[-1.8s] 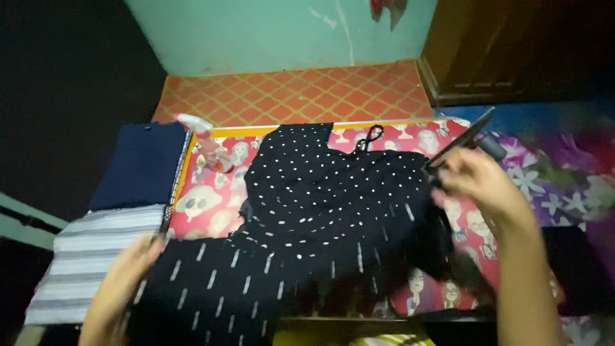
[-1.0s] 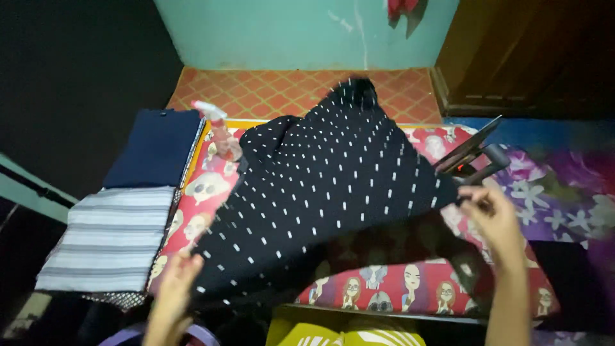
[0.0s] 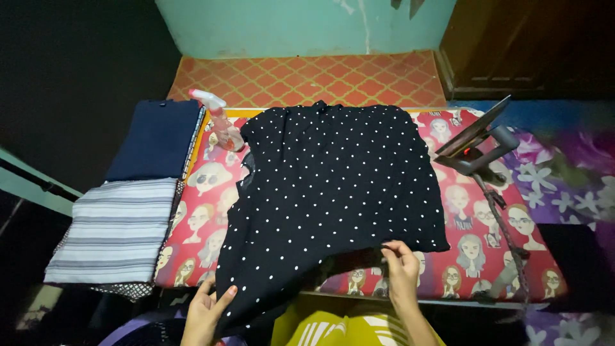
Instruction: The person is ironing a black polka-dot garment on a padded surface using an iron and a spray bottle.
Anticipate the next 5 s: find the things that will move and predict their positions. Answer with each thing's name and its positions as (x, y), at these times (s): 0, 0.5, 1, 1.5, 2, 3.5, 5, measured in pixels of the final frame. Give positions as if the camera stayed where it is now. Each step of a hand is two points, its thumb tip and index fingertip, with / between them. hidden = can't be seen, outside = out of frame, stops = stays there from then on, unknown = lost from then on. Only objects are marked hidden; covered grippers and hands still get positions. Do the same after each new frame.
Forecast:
black polka-dot garment: (332, 187) (334, 188) (325, 186) (338, 197) (346, 211) (336, 172) (342, 166)
left hand: (233, 291)/(229, 277) (222, 285)/(217, 268) (221, 289)/(221, 275) (237, 310)/(227, 287) (211, 340)/(212, 337) (265, 115)/(259, 99) (215, 179)/(206, 181)
right hand: (386, 250)/(385, 247) (440, 304)/(444, 306) (526, 290)/(539, 282) (464, 252)/(466, 254) (474, 290)/(491, 298) (363, 115)/(370, 103) (214, 121)/(218, 109)

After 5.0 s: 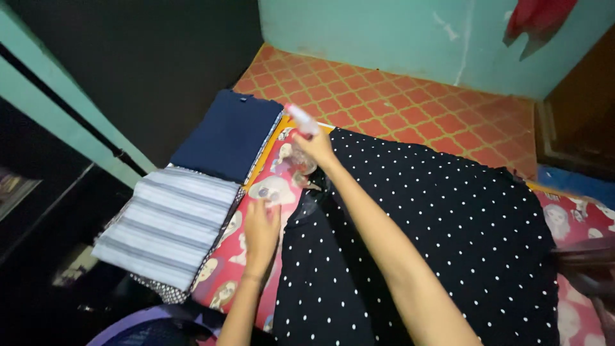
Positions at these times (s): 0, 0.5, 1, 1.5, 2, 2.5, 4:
black polka-dot garment: (428, 235) (428, 235) (405, 253) (415, 258) (416, 264) (413, 253) (409, 260)
clear spray bottle with pink nozzle: (304, 152) (455, 305) outside outside outside outside outside
left hand: (278, 205)/(268, 203) (282, 258)/(271, 262) (266, 278)/(257, 285) (277, 320)/(275, 308) outside outside (251, 270)/(251, 268)
right hand: (290, 136)/(297, 124) (433, 247)/(421, 203) outside/(481, 330) outside outside outside (481, 274)/(474, 264)

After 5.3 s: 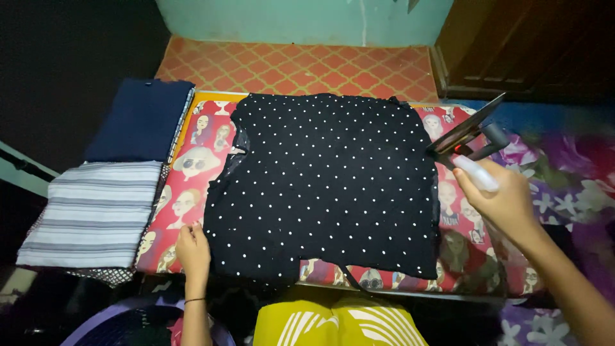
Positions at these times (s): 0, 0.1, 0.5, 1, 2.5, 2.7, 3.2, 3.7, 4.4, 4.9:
clear spray bottle with pink nozzle: (485, 202) (485, 202) (445, 260) (210, 188) (169, 191) stops
grey clothes iron: (469, 136) (469, 136) (469, 136) (469, 136) (382, 191) (384, 205) (409, 254) (413, 258) (364, 246) (337, 235)
left hand: (196, 223)/(196, 229) (197, 224)/(196, 229) (335, 278)/(323, 238) (224, 218)/(193, 199) (431, 301)/(438, 279) (432, 310)/(442, 291) (246, 225)/(238, 217) (205, 226)/(194, 237) (200, 232)/(191, 242) (200, 233)/(190, 243)
right hand: (461, 174)/(463, 166) (459, 173)/(466, 171) (432, 221)/(418, 206) (403, 201)/(407, 190) (369, 196)/(388, 183) (364, 209)/(377, 197) (391, 253)/(408, 242) (393, 260)/(412, 249) (346, 246)/(362, 234) (315, 242)/(335, 231)

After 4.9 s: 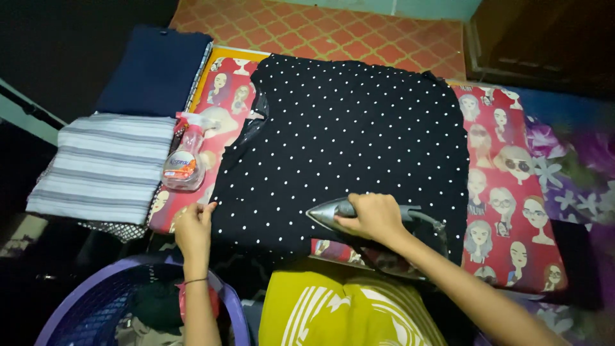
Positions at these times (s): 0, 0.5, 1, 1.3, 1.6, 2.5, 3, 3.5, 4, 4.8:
grey clothes iron: (357, 218) (374, 232) (355, 224) (287, 191) (261, 169) (260, 178) (248, 147) (294, 194) (304, 163) (299, 93)
left hand: (214, 203)/(203, 212) (213, 204)/(204, 212) (216, 205)/(205, 214) (215, 206)/(206, 214) (214, 204)/(207, 213) (217, 206)/(208, 214) (217, 204)/(208, 212) (218, 203)/(208, 212) (259, 177)/(235, 157) (257, 176)/(231, 155)
right hand: (335, 223)/(356, 214) (356, 243)/(372, 227) (334, 228)/(353, 215) (267, 198)/(284, 187) (240, 172)/(256, 159) (238, 183)/(254, 168) (225, 147)/(240, 136) (276, 200)/(292, 182) (284, 160)/(304, 152) (276, 83)/(294, 75)

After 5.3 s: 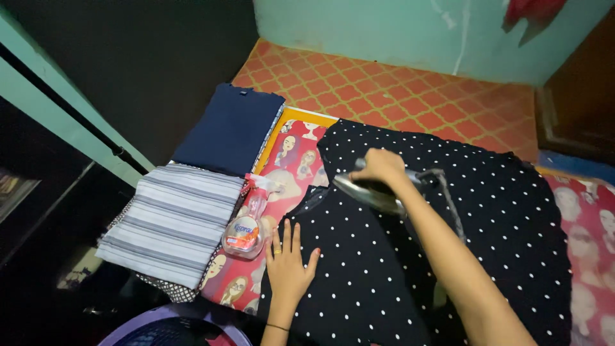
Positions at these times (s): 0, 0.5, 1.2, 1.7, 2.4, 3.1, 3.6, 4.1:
grey clothes iron: (377, 189) (396, 252) (441, 179) (440, 234) (494, 313) outside outside (550, 294)
left hand: (316, 250)/(295, 224) (342, 235)/(327, 212) (347, 241)/(335, 215) (322, 238)/(315, 215) (319, 241)/(312, 218) stops
right hand: (351, 179)/(372, 168) (370, 248)/(394, 240) (419, 156)/(443, 155) (419, 218)/(443, 213) (469, 288)/(499, 291) outside outside (527, 254)/(565, 265)

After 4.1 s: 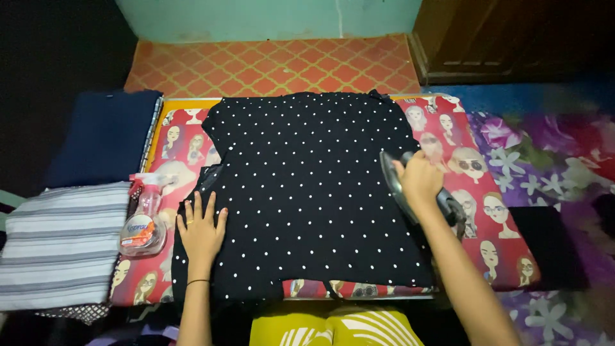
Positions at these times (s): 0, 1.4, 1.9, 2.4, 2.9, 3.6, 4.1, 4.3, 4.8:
grey clothes iron: (413, 187) (451, 200) (403, 206) (391, 192) (394, 220) (404, 228) (386, 161) (387, 149) (401, 129)
left hand: (225, 212)/(212, 194) (220, 210)/(207, 192) (217, 209)/(205, 193) (425, 281)/(413, 250) (428, 300)/(431, 277) (361, 230)/(359, 217) (388, 242)/(370, 209) (387, 245)/(369, 212) (386, 248)/(367, 217)
right hand: (392, 163)/(418, 161) (436, 181)/(456, 178) (383, 210)/(393, 191) (368, 193)/(383, 177) (378, 225)/(388, 208) (383, 227)/(399, 211) (364, 151)/(383, 144) (367, 136)/(386, 128) (383, 108)/(404, 101)

